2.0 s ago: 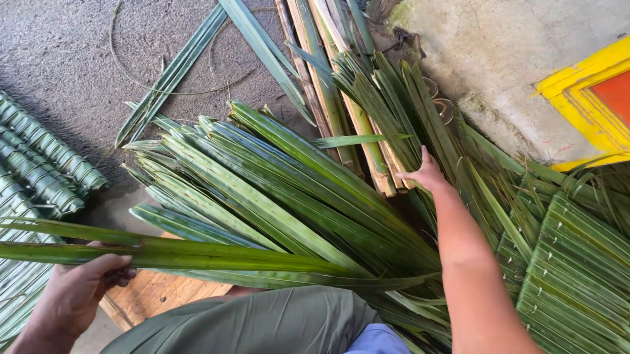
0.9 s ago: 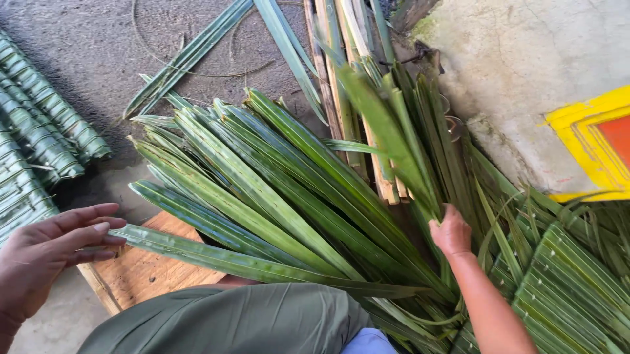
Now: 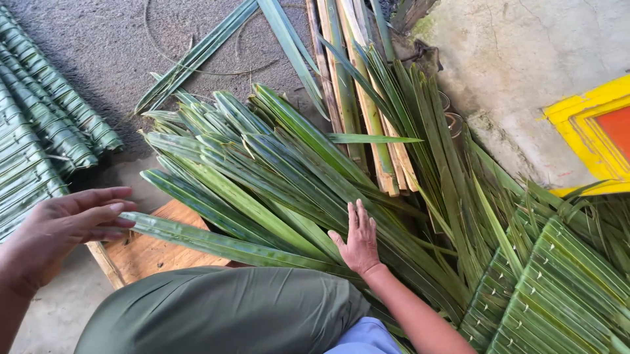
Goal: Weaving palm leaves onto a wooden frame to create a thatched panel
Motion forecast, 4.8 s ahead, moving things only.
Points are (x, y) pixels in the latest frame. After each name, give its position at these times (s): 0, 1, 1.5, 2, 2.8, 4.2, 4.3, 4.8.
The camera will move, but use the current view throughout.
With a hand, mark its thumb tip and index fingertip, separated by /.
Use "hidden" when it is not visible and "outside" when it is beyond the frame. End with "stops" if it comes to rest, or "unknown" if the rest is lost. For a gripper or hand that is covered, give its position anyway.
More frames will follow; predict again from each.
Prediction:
bunch of dull green palm leaves: (320, 197) (343, 196) (344, 196) (337, 199) (294, 191) stops
bright green palm leaf: (320, 146) hidden hidden hidden (310, 149) (182, 209) (185, 209) (192, 208)
narrow green palm leaf: hidden hidden hidden hidden hidden (327, 143) (336, 143) (333, 166)
left hand: (111, 206)/(125, 197) (104, 218)/(115, 207) (108, 217)/(118, 206) (105, 215)/(115, 206) (101, 226)/(112, 216) (131, 189)/(149, 181) stops
right hand: (330, 233)/(352, 204) (360, 245)/(380, 195) (344, 235)/(378, 196) (366, 210)/(375, 190) (319, 169)/(329, 156) (330, 152)/(336, 137) (337, 149)/(342, 135) (330, 136)/(322, 142)

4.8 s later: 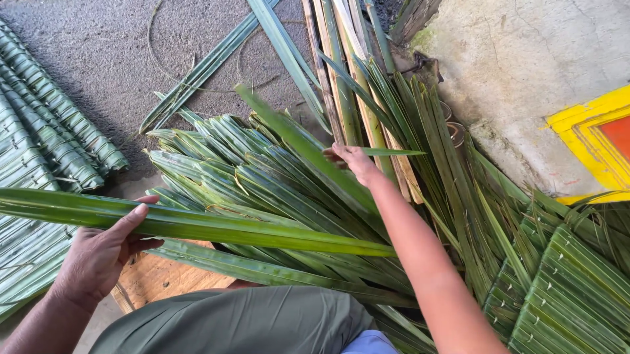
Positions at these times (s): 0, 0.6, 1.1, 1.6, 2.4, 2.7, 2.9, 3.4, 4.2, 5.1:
bright green palm leaf: (197, 226) (194, 224) (191, 225) (196, 225) (166, 227) (162, 225) (163, 221) outside (182, 282) (181, 276)
dark green palm leaf: hidden hidden (321, 164) (307, 151) (163, 192) (161, 192) (161, 187) outside (164, 270) (155, 269)
left hand: (137, 209)/(154, 200) (138, 206)/(153, 197) (140, 208)/(156, 200) (142, 211)/(152, 203) (133, 207)/(122, 195) (129, 202)/(119, 193) (125, 197)/(115, 188) outside (83, 335)/(79, 341) (81, 326)/(82, 330)
right hand: (333, 148)/(325, 153) (342, 147)/(339, 141) (324, 177)/(329, 165) (307, 158)/(309, 148) (183, 217)/(193, 211) (183, 216)/(192, 212) (182, 214)/(191, 210) (139, 207)/(129, 194) (167, 283)/(166, 277) (160, 278)/(157, 273)

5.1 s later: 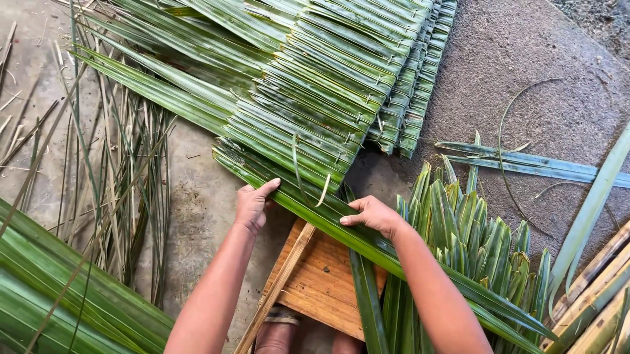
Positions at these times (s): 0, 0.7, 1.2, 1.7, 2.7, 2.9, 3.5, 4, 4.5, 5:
bright green palm leaf: (349, 239) (350, 237) (349, 237) (347, 237) (351, 236) (352, 236) (356, 236) (307, 210) (255, 188) (227, 169)
dark green palm leaf: (345, 213) (345, 214) (345, 214) (343, 211) (358, 218) (359, 218) (363, 221) (309, 196) (257, 166) (243, 151)
thatched palm panel on a wooden stick: (315, 84) (315, 84) (315, 84) (315, 84) (315, 84) (315, 84) (315, 84) (315, 84) (329, 80) (323, 79)
left hand: (277, 182)/(271, 180) (307, 194)/(298, 192) (308, 192)/(299, 193) (308, 191)/(300, 192) (312, 194)/(301, 193) (312, 193)/(301, 194) (309, 192)/(298, 195) (310, 189)/(296, 195) (280, 200)/(296, 190) (237, 154)/(253, 170)
right hand: (342, 224)/(342, 217) (342, 221)/(342, 214) (343, 221)/(343, 214) (344, 221)/(345, 215) (337, 232)/(347, 210) (337, 228)/(346, 211) (326, 211)/(340, 207) (316, 197)/(320, 195) (315, 200)/(319, 194) (324, 198)/(328, 194)

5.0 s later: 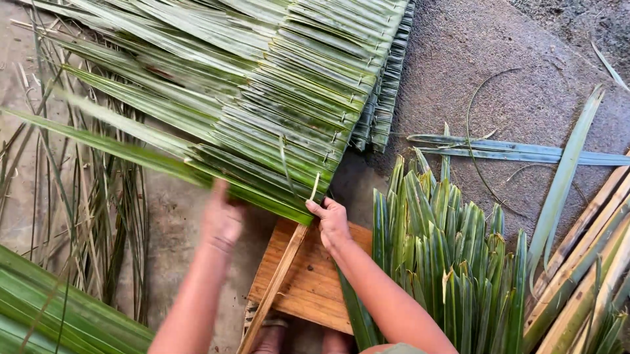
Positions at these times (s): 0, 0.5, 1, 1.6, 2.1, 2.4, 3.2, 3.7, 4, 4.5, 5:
bright green palm leaf: (207, 180) (219, 181) (212, 190) (211, 188) (217, 172) (218, 172) (222, 173) (221, 170) (220, 165) (224, 159) (218, 157)
dark green palm leaf: (222, 160) (224, 161) (223, 172) (222, 173) (227, 160) (229, 159) (229, 156) (228, 154) (231, 154) (230, 146) (224, 142)
left hand: (215, 164)/(234, 179) (286, 185)/(273, 188) (285, 184)/(273, 190) (286, 182)/(277, 192) (288, 175)/(278, 183) (285, 175)/(275, 187) (286, 170)/(278, 181) (289, 173)/(282, 183) (296, 171)/(283, 178) (298, 174)/(287, 176) (302, 172)/(290, 176)
right hand: (308, 201)/(311, 196) (303, 198)/(308, 189) (311, 204)/(308, 194) (320, 194)/(314, 193) (322, 197)/(318, 199) (320, 201)/(317, 200) (325, 187)/(320, 193) (311, 208)/(315, 199) (314, 210)/(320, 199) (329, 190)/(327, 187) (317, 179)/(318, 181)

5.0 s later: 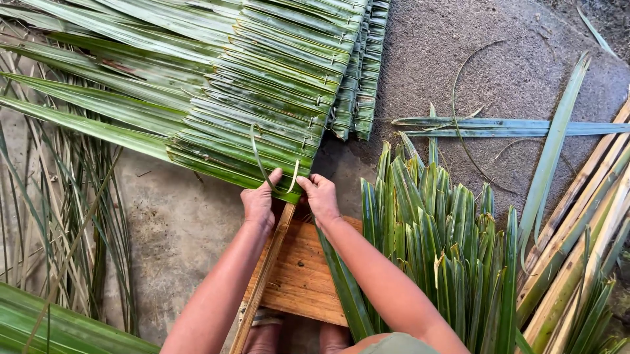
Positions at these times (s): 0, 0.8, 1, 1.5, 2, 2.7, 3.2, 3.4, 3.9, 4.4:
bright green palm leaf: (192, 163) (189, 166) (190, 169) (184, 166) (186, 169) (186, 165) (185, 166) (184, 165) (184, 165) (177, 162)
dark green palm leaf: (197, 148) (193, 152) (193, 153) (189, 151) (192, 155) (192, 151) (190, 152) (189, 151) (188, 150) (181, 146)
thatched palm panel on a wooden stick: (268, 79) (261, 78) (260, 73) (256, 73) (257, 82) stops
thin stitching strip: (266, 177) (266, 177) (266, 177) (261, 158) (304, 222) (278, 232) (272, 235) (267, 216) (263, 205) (261, 203)
right hand: (298, 177)/(300, 179) (312, 153)/(315, 146) (260, 142)/(256, 131) (244, 124)/(243, 118) (298, 173)/(297, 172) (287, 170)/(288, 173) (283, 173)/(283, 176) (282, 174)/(284, 171) (308, 179)/(301, 171) (299, 194)/(301, 191)

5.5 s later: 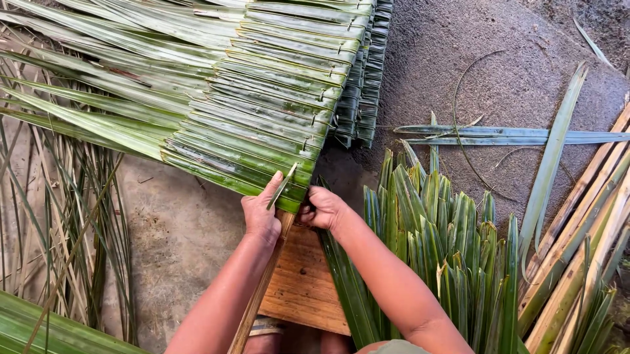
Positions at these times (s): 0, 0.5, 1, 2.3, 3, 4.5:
bright green palm leaf: (187, 167) (195, 169) (197, 169) (185, 167) (197, 155) (268, 170)
dark green palm leaf: (192, 151) (199, 154) (201, 154) (190, 153) (204, 142) (277, 158)
thatched palm panel on a wooden stick: (266, 84) (270, 84) (273, 79) (260, 88) (256, 83) (310, 123)
thin stitching strip: (273, 202) (283, 201) (286, 193) (262, 220) stops
left hand: (283, 172)/(276, 184) (283, 174)/(277, 187) (281, 182)/(277, 192) (254, 165)/(259, 176) (286, 216)/(276, 200) (341, 280)/(345, 276)
right hand: (298, 192)/(298, 192) (298, 197)/(298, 193) (273, 218)/(269, 215) (323, 183)/(294, 190) (313, 152)/(319, 136) (444, 320)/(448, 310)

